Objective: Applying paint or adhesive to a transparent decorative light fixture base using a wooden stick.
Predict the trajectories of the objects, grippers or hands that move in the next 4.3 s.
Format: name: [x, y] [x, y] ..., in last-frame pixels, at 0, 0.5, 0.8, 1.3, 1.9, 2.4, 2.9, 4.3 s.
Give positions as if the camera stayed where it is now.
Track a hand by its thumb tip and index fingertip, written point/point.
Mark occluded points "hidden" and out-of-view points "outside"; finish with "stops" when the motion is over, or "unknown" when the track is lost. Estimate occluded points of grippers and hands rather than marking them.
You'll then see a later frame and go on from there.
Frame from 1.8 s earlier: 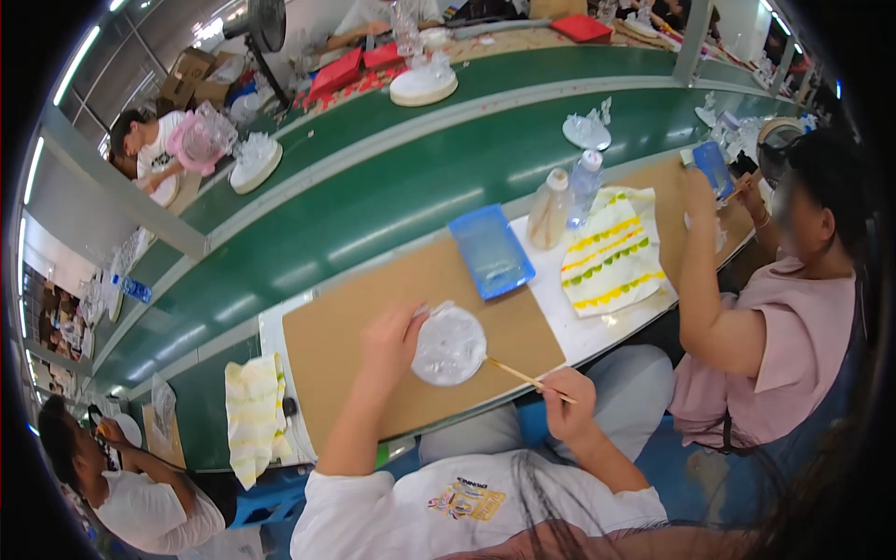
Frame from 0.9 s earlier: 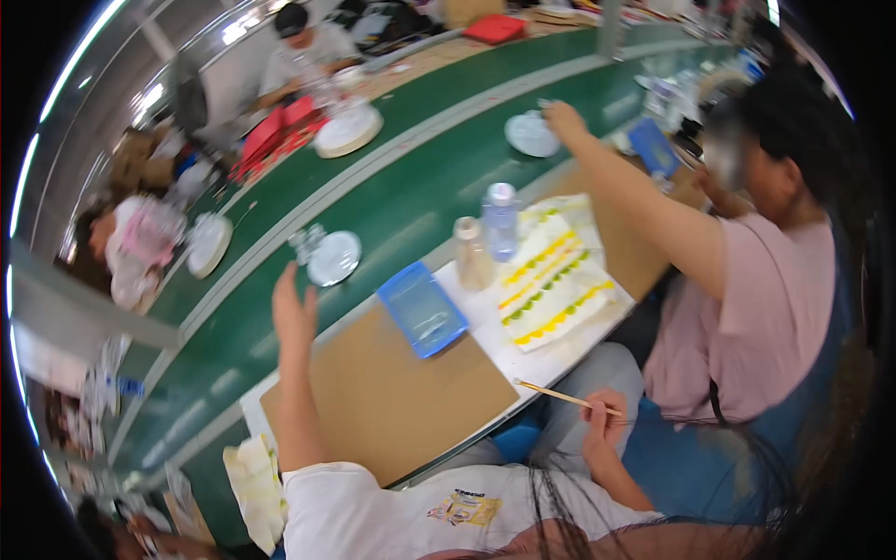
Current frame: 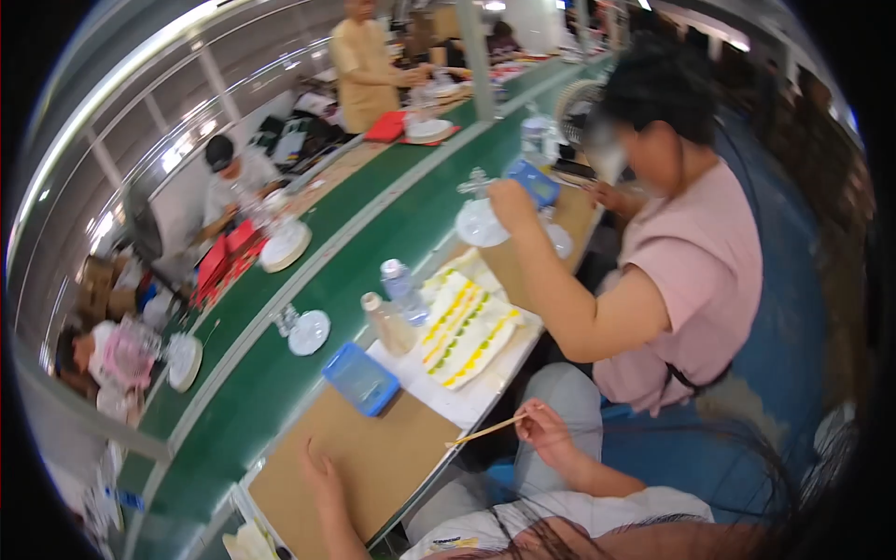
wooden stick: [489, 430] [499, 439] [492, 431] [523, 399] [530, 390] [486, 390] [483, 394] [474, 390]
left hand: [324, 457]/[309, 441] [317, 455]/[306, 441] [317, 454]/[308, 440] [371, 453]/[367, 431] [450, 382]/[454, 383] [451, 391]/[453, 391] [450, 393]/[453, 384] [451, 377]/[445, 378]
right hand: [533, 405]/[524, 413] [541, 417]/[528, 429] [530, 408]/[520, 419] [569, 401]/[551, 400] [576, 391]/[558, 390] [527, 394]/[512, 392] [517, 411]/[507, 403] [508, 400]/[493, 405]

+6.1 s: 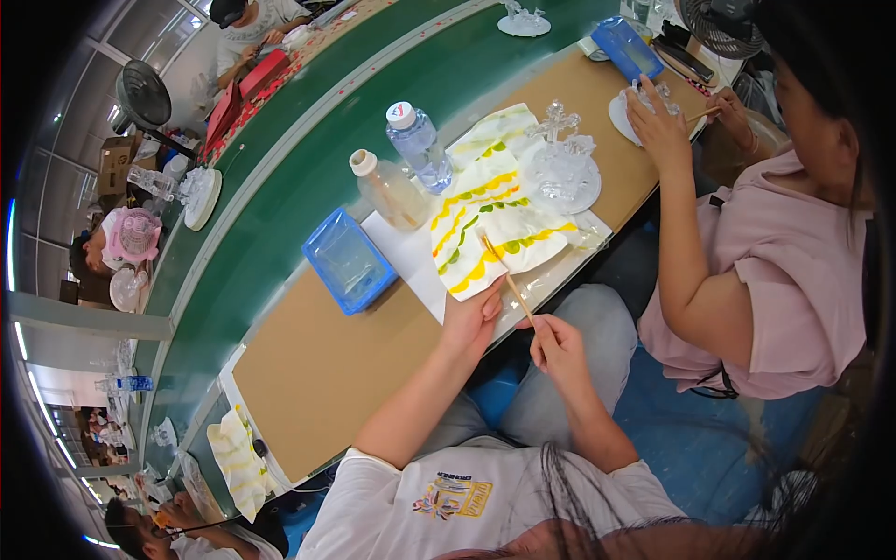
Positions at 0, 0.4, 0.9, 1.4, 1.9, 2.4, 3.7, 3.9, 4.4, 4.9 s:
wooden stick: [512, 286] [520, 303] [527, 312] [562, 313] [533, 285] [538, 285] [561, 290] [561, 290] [555, 298] [549, 321]
white cloth with yellow and green stripes: [496, 210] [494, 209] [493, 210] [491, 201] [492, 200] [491, 207] [481, 198] [485, 205] [487, 210] [474, 211]
left hand: [499, 277]/[488, 261] [490, 271]/[477, 254] [484, 269]/[476, 253] [472, 259]/[470, 249] [487, 256]/[493, 249] [494, 254]/[491, 248] [483, 243]/[483, 237] [489, 243]/[494, 238] [497, 249]/[497, 241] [489, 243]/[482, 236]
right hand: [535, 318]/[516, 329] [542, 330]/[525, 335] [554, 340]/[534, 353] [581, 352]/[563, 360] [559, 327]/[556, 322] [562, 328]/[563, 323] [583, 342]/[582, 333] [579, 332]/[583, 320] [570, 332]/[576, 319] [570, 361]/[573, 349]

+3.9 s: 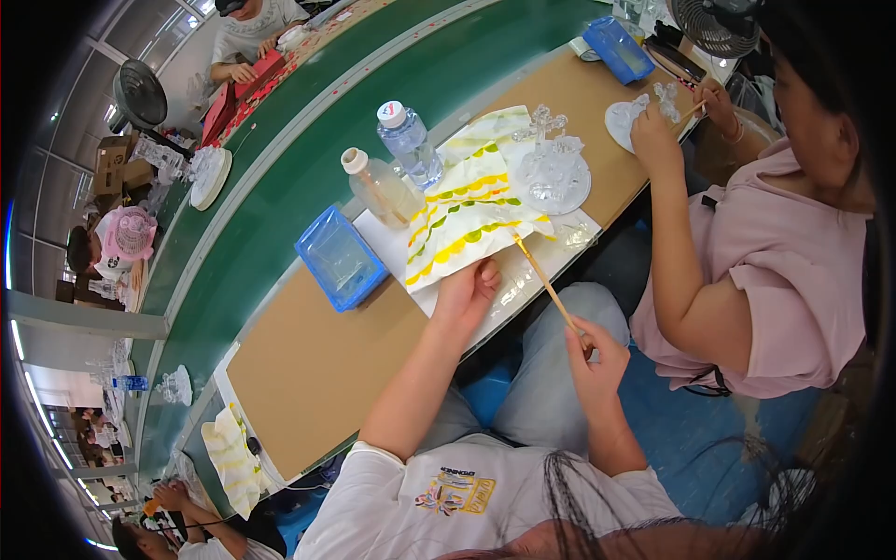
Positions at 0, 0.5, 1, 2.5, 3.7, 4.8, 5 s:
wooden stick: [550, 288] [545, 297] [538, 320] [584, 313] [535, 365] [540, 378] [542, 370]
left hand: [479, 242]/[484, 236] [487, 248]/[487, 240] [479, 242]/[472, 235] [499, 321]/[502, 313] [410, 349]/[408, 339] [391, 345]/[383, 341] [419, 355]/[411, 350]
right hand: [569, 330]/[573, 318] [560, 330]/[565, 318] [560, 359]/[562, 348] [610, 351]/[612, 337] [577, 410]/[581, 401] [583, 417]/[586, 413] [588, 410]/[591, 401]

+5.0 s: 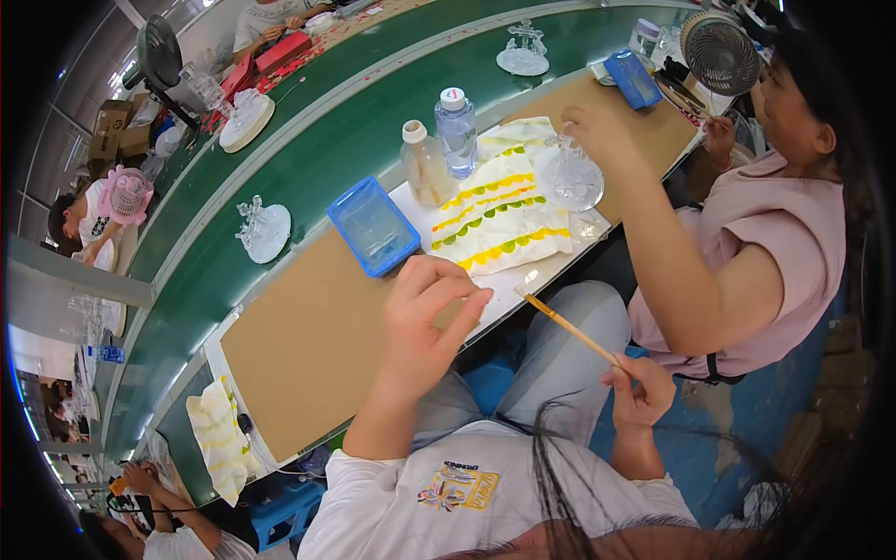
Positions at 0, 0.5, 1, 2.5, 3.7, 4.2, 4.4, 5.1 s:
wooden stick: [573, 330] [575, 329] [575, 324] [511, 272] [394, 240] [441, 262] [462, 303] [441, 313]
white round lamp base with clear ornament: [265, 231] [265, 231] [265, 231] [257, 283] [309, 294] [306, 289] [312, 286] [322, 285]
left hand: [482, 299]/[478, 292] [490, 305]/[490, 293] [482, 310]/[484, 302] [248, 286]/[250, 284] [360, 337]/[350, 321] stops
right hand: [612, 367]/[617, 356] [608, 366]/[612, 354] [609, 363]/[612, 350] [579, 277]/[566, 275] [406, 233]/[405, 228] [459, 257]/[465, 254] [499, 291]/[497, 292] [470, 315]/[462, 309]

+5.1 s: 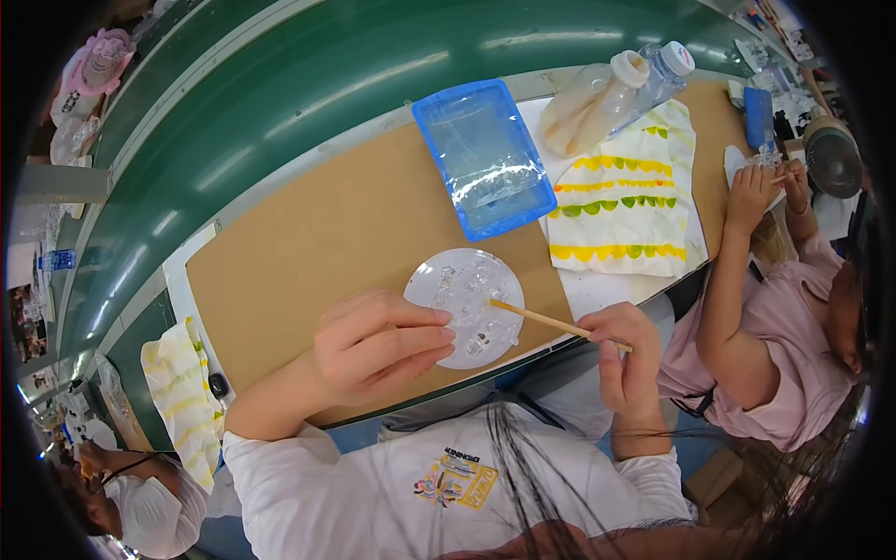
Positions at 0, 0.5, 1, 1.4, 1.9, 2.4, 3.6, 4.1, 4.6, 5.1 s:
wooden stick: [557, 323] [555, 325] [526, 347] [541, 334] [532, 320] [528, 309] [478, 365] [479, 371] [549, 370] [534, 217]
white round lamp base with clear ornament: [463, 308] [464, 308] [464, 311] [460, 312] [462, 312] [464, 315] [463, 323] [466, 328] [460, 326] [469, 328]
left hand: [441, 346]/[445, 332] [444, 344]/[446, 332] [444, 346]/[446, 331] [445, 346]/[447, 332] [444, 344]/[447, 331] [441, 340]/[449, 331] [438, 333]/[445, 322] [438, 327]/[447, 319] [435, 336]/[444, 318] [440, 359]/[453, 340]
right hand: [597, 339]/[594, 334] [592, 340]/[587, 335] [552, 357]/[547, 355] [566, 351]/[562, 349] [559, 331]/[555, 327] [561, 319]/[552, 308] [484, 411]/[510, 405] [480, 412]/[508, 416] [584, 395]/[588, 391] [561, 217]/[563, 217]

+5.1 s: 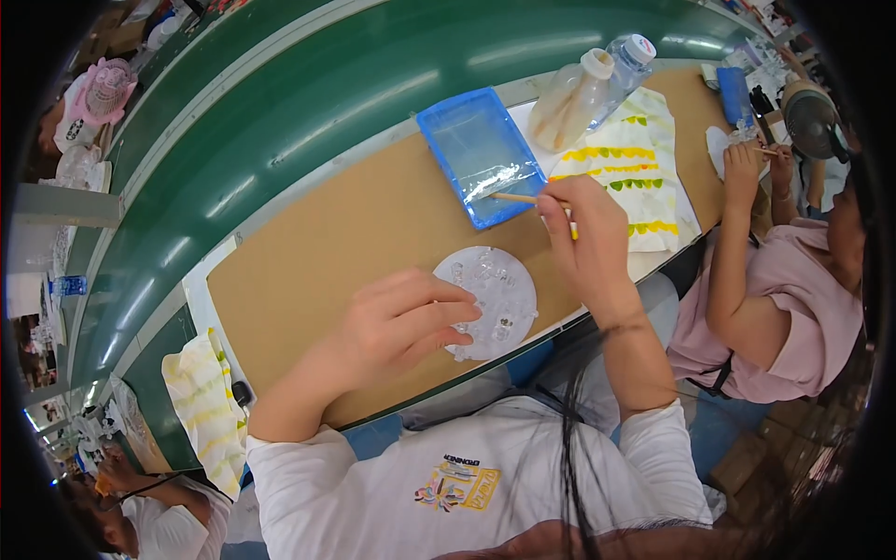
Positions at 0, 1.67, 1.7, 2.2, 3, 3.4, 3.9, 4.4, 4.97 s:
wooden stick: [529, 200] [509, 344] [508, 345] [503, 347] [521, 373] [540, 382] [548, 379] [567, 238] [593, 234]
white round lamp base with clear ornament: [483, 302] [489, 298] [490, 298] [492, 301] [493, 306] [491, 309] [490, 307] [470, 289] [469, 285]
left hand: [459, 336]/[470, 313] [460, 340]/[466, 317] [460, 340]/[465, 317] [462, 340]/[467, 315] [456, 332]/[464, 307] [455, 330]/[462, 308] [456, 329]/[462, 305] [423, 301]/[427, 281] [423, 299]/[427, 277]
right hand: [553, 198]/[555, 197] [539, 383]/[540, 374] [541, 381]/[541, 372] [531, 394]/[537, 379] [532, 406]/[545, 397] [545, 406]/[557, 400] [563, 404]/[574, 398] [625, 253]/[606, 246] [657, 245]/[636, 244]

